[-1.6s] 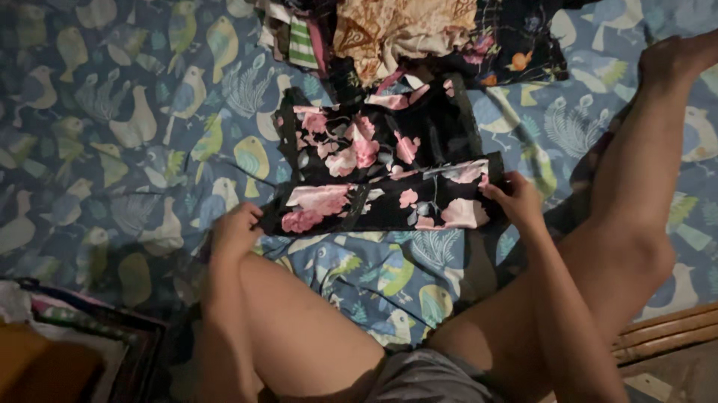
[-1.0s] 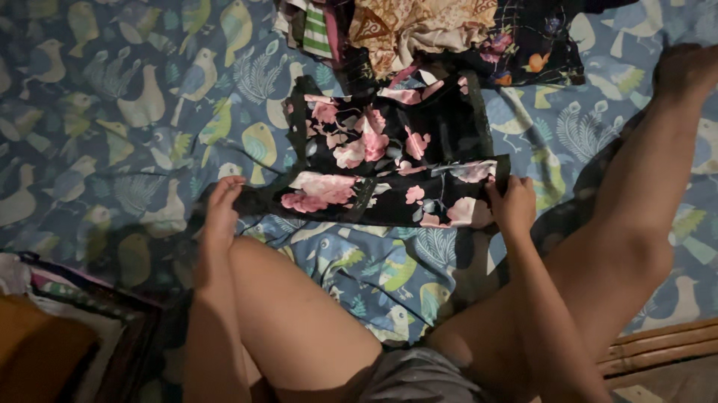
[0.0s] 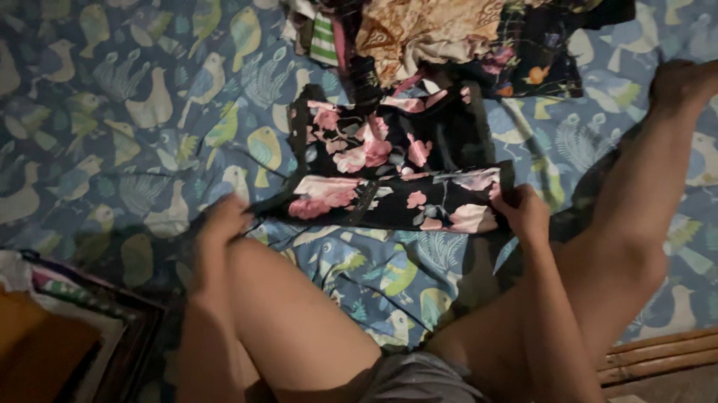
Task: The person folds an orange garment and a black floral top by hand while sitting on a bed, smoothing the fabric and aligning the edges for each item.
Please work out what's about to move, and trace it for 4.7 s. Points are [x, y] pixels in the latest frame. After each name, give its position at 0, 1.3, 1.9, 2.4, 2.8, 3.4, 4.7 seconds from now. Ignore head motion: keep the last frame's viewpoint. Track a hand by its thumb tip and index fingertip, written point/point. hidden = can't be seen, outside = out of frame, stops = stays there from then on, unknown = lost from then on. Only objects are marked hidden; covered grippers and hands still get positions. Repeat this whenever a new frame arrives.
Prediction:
black satin camisole with pink flowers: [395, 163] [389, 161] [392, 166] [392, 166] [389, 166] [390, 164] [381, 180]
left hand: [251, 216]/[244, 207] [338, 172]/[320, 147] [316, 107]/[313, 76] [295, 128]/[286, 107] [216, 132]/[208, 125] [324, 131]/[309, 102] [291, 173]/[274, 162]
right hand: [494, 198]/[515, 197] [483, 120]/[502, 113] [462, 103]/[459, 78] [482, 90]/[492, 78] [485, 91]/[495, 83] [491, 87]/[500, 82] [495, 172]/[512, 161]

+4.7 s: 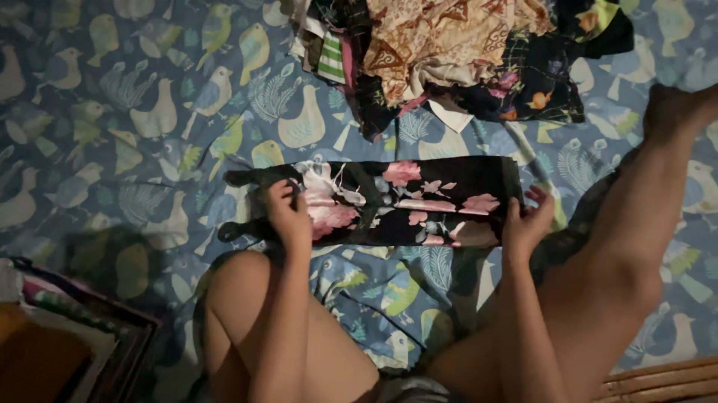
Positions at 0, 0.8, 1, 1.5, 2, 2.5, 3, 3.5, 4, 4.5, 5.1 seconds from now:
left hand: [303, 195]/[286, 183] [318, 201]/[304, 184] [368, 197]/[370, 176] [353, 183]/[327, 158] [385, 187]/[371, 160] [331, 186]/[308, 166] [330, 192]/[308, 168] [270, 183]/[242, 165] [378, 224]/[357, 195] stops
right hand: [511, 201]/[530, 190] [507, 203]/[518, 189] [440, 189]/[440, 173] [476, 170]/[495, 146] [389, 189]/[395, 158] [470, 180]/[487, 155] [412, 198]/[425, 170] [417, 197]/[432, 171] [420, 196]/[434, 170] [460, 190]/[480, 165] [434, 186]/[446, 159]

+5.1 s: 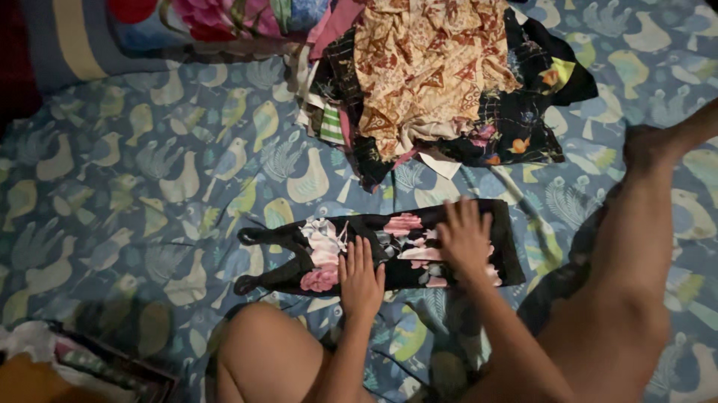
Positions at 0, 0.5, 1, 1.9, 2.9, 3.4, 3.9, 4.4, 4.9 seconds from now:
black satin camisole with pink flowers: [395, 249] [395, 249] [392, 250] [357, 251] [343, 255] [331, 258] stops
left hand: [383, 265]/[364, 239] [383, 265]/[364, 240] [381, 266]/[363, 241] [349, 254]/[343, 240] [340, 255]/[342, 247] [356, 252]/[344, 226] [318, 242]/[305, 220] stops
right hand: [438, 227]/[448, 202] [487, 236]/[511, 216] [478, 239]/[495, 234] [452, 260]/[453, 256] [409, 270]/[415, 259] [371, 264]/[379, 235] [315, 271]/[316, 241] [355, 238]/[359, 211] [356, 246]/[359, 218]

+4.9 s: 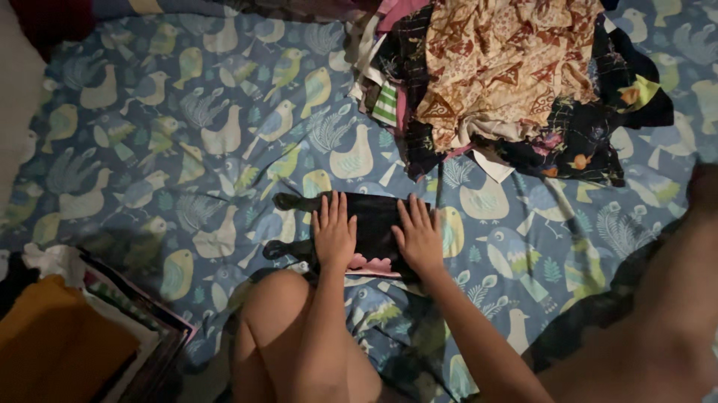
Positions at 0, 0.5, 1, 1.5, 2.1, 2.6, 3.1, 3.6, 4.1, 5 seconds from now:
black satin camisole with pink flowers: [372, 234] [372, 234] [372, 234] [372, 234] [372, 234] [363, 243] [322, 293] [314, 315] [278, 367] [61, 350]
left hand: [354, 216]/[341, 194] [357, 216]/[344, 193] [355, 216]/[342, 194] [354, 215]/[341, 193] [354, 223]/[341, 198] [333, 258]/[333, 246] [300, 271]/[321, 256] [270, 319]/[302, 297] [188, 395]/[225, 365] outside
right hand: [393, 228]/[401, 200] [399, 237]/[408, 210] [399, 220]/[415, 194] [378, 221]/[383, 193] [400, 252]/[415, 225] [398, 243]/[409, 235] [327, 356]/[306, 330] [374, 319]/[369, 301] [286, 345]/[287, 333] [54, 357]/[57, 342]

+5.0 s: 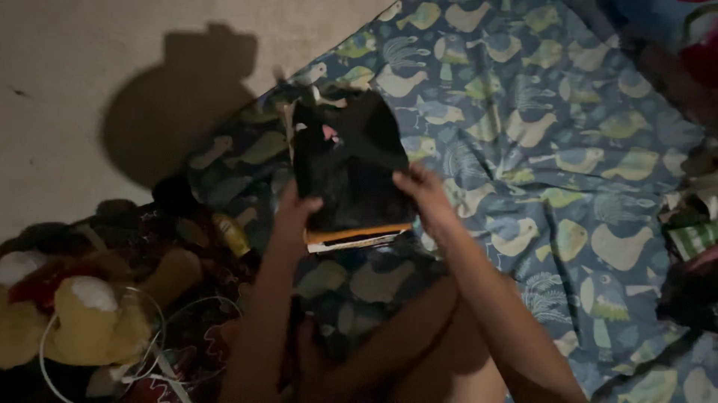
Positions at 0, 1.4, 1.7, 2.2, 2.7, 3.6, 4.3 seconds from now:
left hand: [323, 198]/[316, 165] [338, 163]/[321, 138] [334, 159]/[321, 134] [338, 165]/[321, 140] [360, 168]/[346, 140] [669, 307]/[682, 283] outside/[714, 241]
right hand: [394, 175]/[392, 166] [349, 188]/[352, 153] [369, 203]/[376, 165] [348, 198]/[353, 162] [470, 240]/[479, 213] outside [690, 374]/outside

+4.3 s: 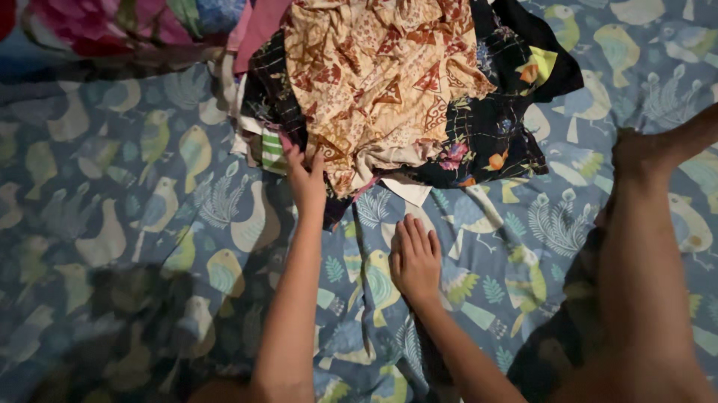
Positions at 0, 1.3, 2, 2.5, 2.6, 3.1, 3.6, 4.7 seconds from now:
orange patterned garment: [379, 84] [397, 160] [411, 231] [421, 273] [419, 278] [405, 297] [411, 291] [333, 244]
left hand: [316, 152]/[300, 145] [368, 402]/[366, 386] [393, 337]/[424, 322] [379, 350]/[380, 346] [366, 371]/[360, 365] [390, 370]/[409, 358] [326, 309]/[332, 303] [31, 401]/[38, 368]
right hand: [397, 249]/[401, 222] [392, 337]/[403, 298] [420, 395]/[409, 380] [515, 372]/[507, 376] [519, 358]/[510, 364] outside/[432, 369] [519, 387]/[496, 355] [494, 276]/[511, 245]

